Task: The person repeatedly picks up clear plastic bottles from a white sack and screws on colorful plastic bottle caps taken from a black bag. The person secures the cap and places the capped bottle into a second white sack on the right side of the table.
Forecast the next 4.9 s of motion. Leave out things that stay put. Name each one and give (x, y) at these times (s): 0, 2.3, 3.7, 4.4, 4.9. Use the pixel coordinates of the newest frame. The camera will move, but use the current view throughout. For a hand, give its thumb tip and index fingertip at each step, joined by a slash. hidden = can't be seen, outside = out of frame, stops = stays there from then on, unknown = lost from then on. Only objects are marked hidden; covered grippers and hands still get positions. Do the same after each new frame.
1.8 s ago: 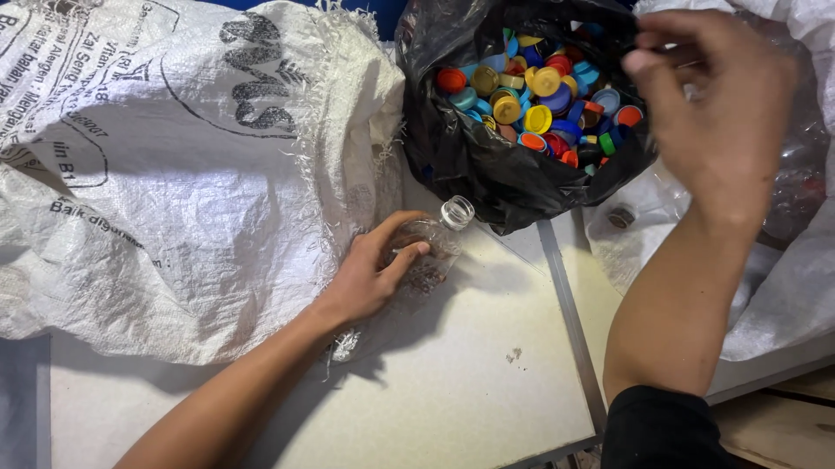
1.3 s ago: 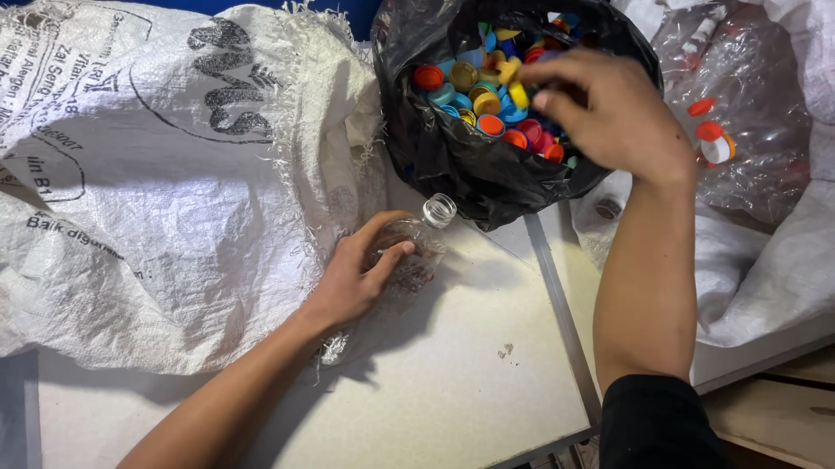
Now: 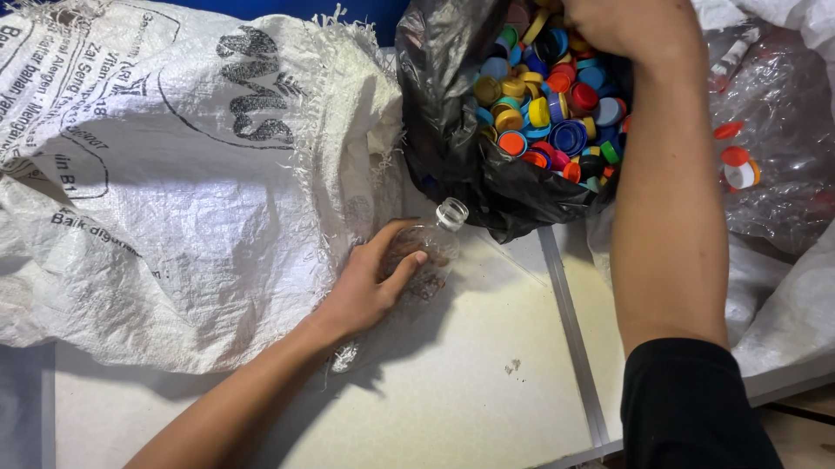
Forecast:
clear plastic bottle with white neck ring: (423, 258) (436, 297) (436, 297) (436, 297) (451, 288)
black plastic bag of caps: (522, 117) (549, 131) (537, 116) (546, 115) (550, 126)
large white bottle cap: hidden hidden hidden (594, 49) (619, 144)
left hand: (423, 257)/(428, 229) (544, 101)/(547, 60) (521, 200)/(487, 88) (507, 213)/(466, 88) (467, 314)/(429, 236)
right hand: outside/(571, 13) (659, 45)/(644, 28) (582, 42)/(607, 27) (584, 56)/(598, 29) (623, 101)/(611, 81)

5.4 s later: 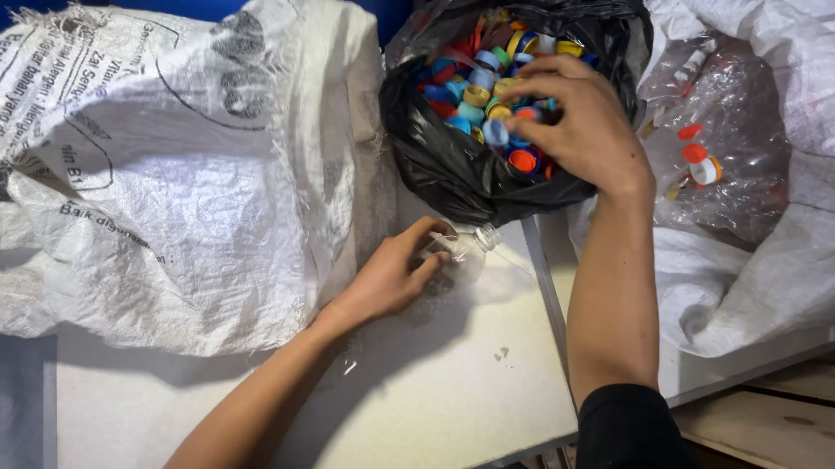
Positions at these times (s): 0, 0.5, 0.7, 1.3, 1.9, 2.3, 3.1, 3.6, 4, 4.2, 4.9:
clear plastic bottle with white neck ring: (446, 274) (435, 285) (432, 281) (432, 282) (434, 284) (435, 283) (438, 278) (437, 279) (433, 277) stops
light blue bottle cap: hidden hidden hidden hidden (503, 80) (526, 70) (530, 114) (528, 112) stops
black bottle cap: hidden hidden hidden hidden hidden hidden hidden (493, 69) (500, 85) (451, 166) (455, 203)
left hand: (443, 260)/(448, 237) (433, 254)/(440, 247) (433, 252)/(440, 246) (433, 250)/(440, 242) (435, 250)/(443, 244) (434, 251)/(441, 244) (447, 258)/(445, 230) (446, 263)/(444, 232) (442, 258)/(440, 229) (435, 250)/(433, 223) (437, 252)/(433, 225)
right hand: (509, 136)/(508, 98) (479, 141)/(470, 123) (532, 114)/(526, 95) (521, 101)/(524, 79) (502, 98)/(499, 61) (520, 95)/(526, 52) (520, 129)/(512, 96) (482, 84)/(483, 48) (495, 96)/(497, 66) (450, 174)/(449, 149) (467, 225)/(446, 190)

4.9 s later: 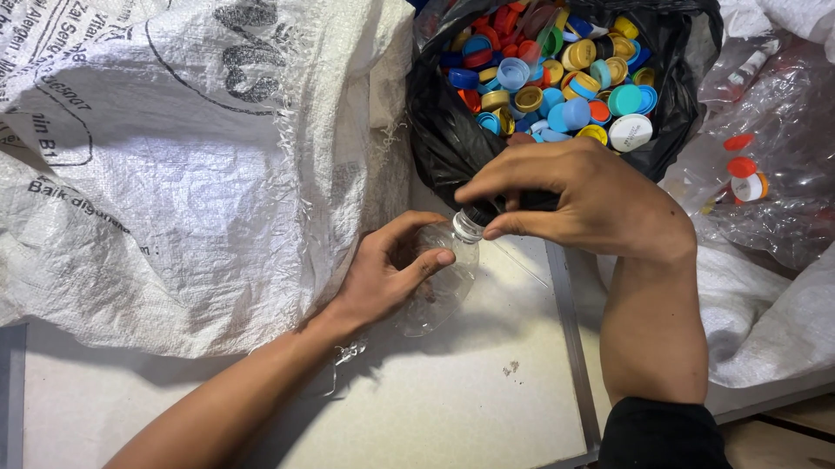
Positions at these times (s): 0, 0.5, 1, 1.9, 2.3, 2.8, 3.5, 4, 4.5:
black bottle cap: (479, 212) (600, 88) hidden hidden hidden hidden hidden hidden hidden
dark blue bottle cap: hidden hidden hidden hidden (503, 94) (486, 188) (475, 227) (458, 224) (470, 234)
left hand: (452, 259)/(448, 228) (454, 260)/(451, 228) (456, 262)/(452, 229) (457, 266)/(454, 232) (455, 268)/(452, 230) (451, 259)/(447, 227) (452, 266)/(450, 232) (448, 275)/(442, 239) (437, 275)/(440, 240)
right hand: (491, 238)/(470, 197) (583, 95)/(593, 69) (532, 93)/(532, 62) (479, 119)/(460, 71) (496, 122)/(506, 74) (498, 201)/(484, 163) (481, 245)/(466, 209) (444, 244)/(441, 225) (476, 271)/(440, 226)

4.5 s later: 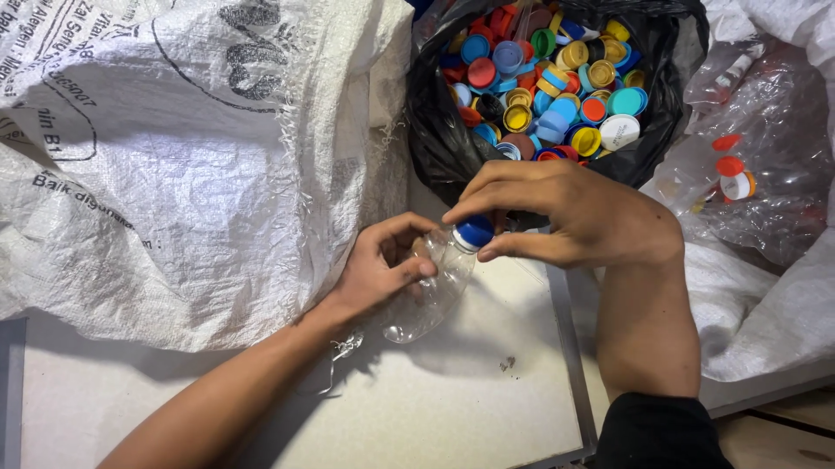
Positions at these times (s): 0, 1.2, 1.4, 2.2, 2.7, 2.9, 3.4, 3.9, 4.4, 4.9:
clear plastic bottle with white neck ring: (429, 287) (428, 291) (425, 296) (756, 216) outside outside outside (813, 171) stops
dark blue bottle cap: (474, 231) (456, 231) (506, 232) outside outside outside (799, 186) (772, 183) stops
left hand: (440, 272)/(442, 238) (455, 295)/(433, 258) (457, 286)/(436, 254) (422, 223)/(438, 206) (442, 228)/(449, 202) (443, 229)/(447, 202) (442, 230)/(443, 200) (442, 231)/(445, 212) (393, 210)/(386, 187) (344, 173)/(260, 55)
right hand: (480, 266)/(446, 221) (433, 251)/(438, 223) (419, 223)/(434, 214) (752, 235)/(785, 208) (781, 294)/(809, 275) (773, 278)/(811, 277) (752, 188)/(833, 158) (785, 180)/(826, 155) (470, 182)/(453, 171) (323, 216)/(291, 159)

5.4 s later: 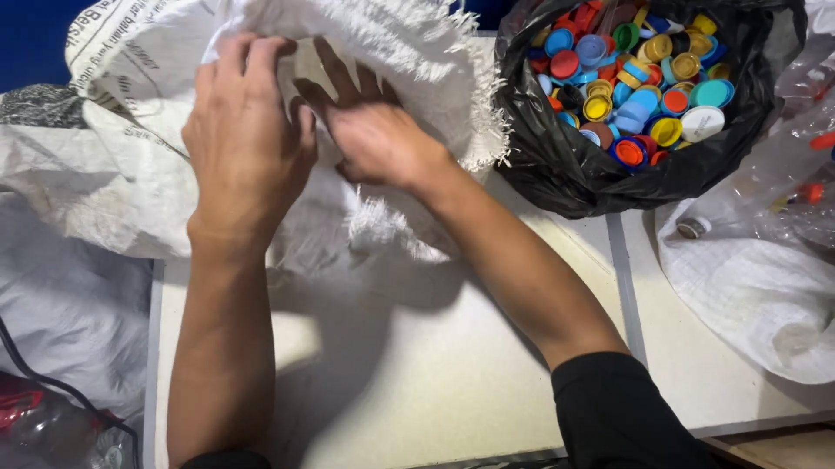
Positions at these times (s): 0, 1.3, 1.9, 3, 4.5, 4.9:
white woven sack with black print: (267, 137) (301, 141) stops
clear plastic bottle with blue neck ring: hidden (509, 214) (497, 268) (496, 274) stops
left hand: (308, 114)/(286, 47) (502, 196)/(513, 190) (505, 244)/(507, 244) (509, 249)/(509, 244) (509, 253)/(504, 253) (509, 253)/(505, 254)
right hand: (354, 154)/(327, 100) (721, 63)/(706, 74) (654, 98)/(662, 79) (622, 105)/(638, 78) (651, 90)/(688, 82) (648, 133)/(666, 99)

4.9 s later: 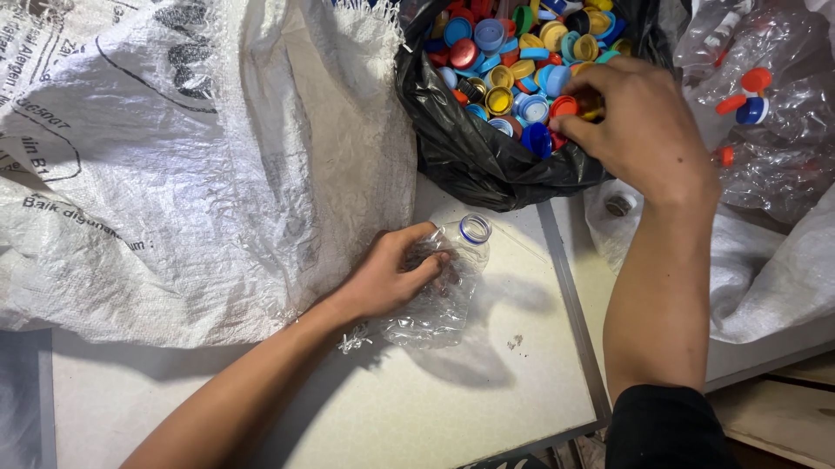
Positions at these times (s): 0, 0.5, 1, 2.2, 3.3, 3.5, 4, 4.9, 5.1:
clear plastic bottle with blue neck ring: (438, 287) (425, 272) (428, 279) (427, 292) (420, 280) (436, 306) (735, 162) (753, 60) (754, 64)
orange-red bottle cap: (564, 109) (463, 184) (447, 195) (458, 229) (438, 202) (490, 233) outside (796, 83) (810, 95)
left hand: (446, 259)/(443, 260) (437, 238)/(442, 235) (437, 239)/(445, 234) (444, 252)/(445, 251) (429, 238)/(432, 226) (433, 257)/(436, 223) (424, 231)/(431, 209) stops
right hand: (559, 122)/(571, 88) (470, 187)/(462, 170) (460, 214)/(434, 180) (473, 250)/(450, 212) (413, 207)/(469, 209) (461, 250)/(484, 220) (822, 141)/outside (759, 98)/(808, 49) (777, 106)/(819, 54)

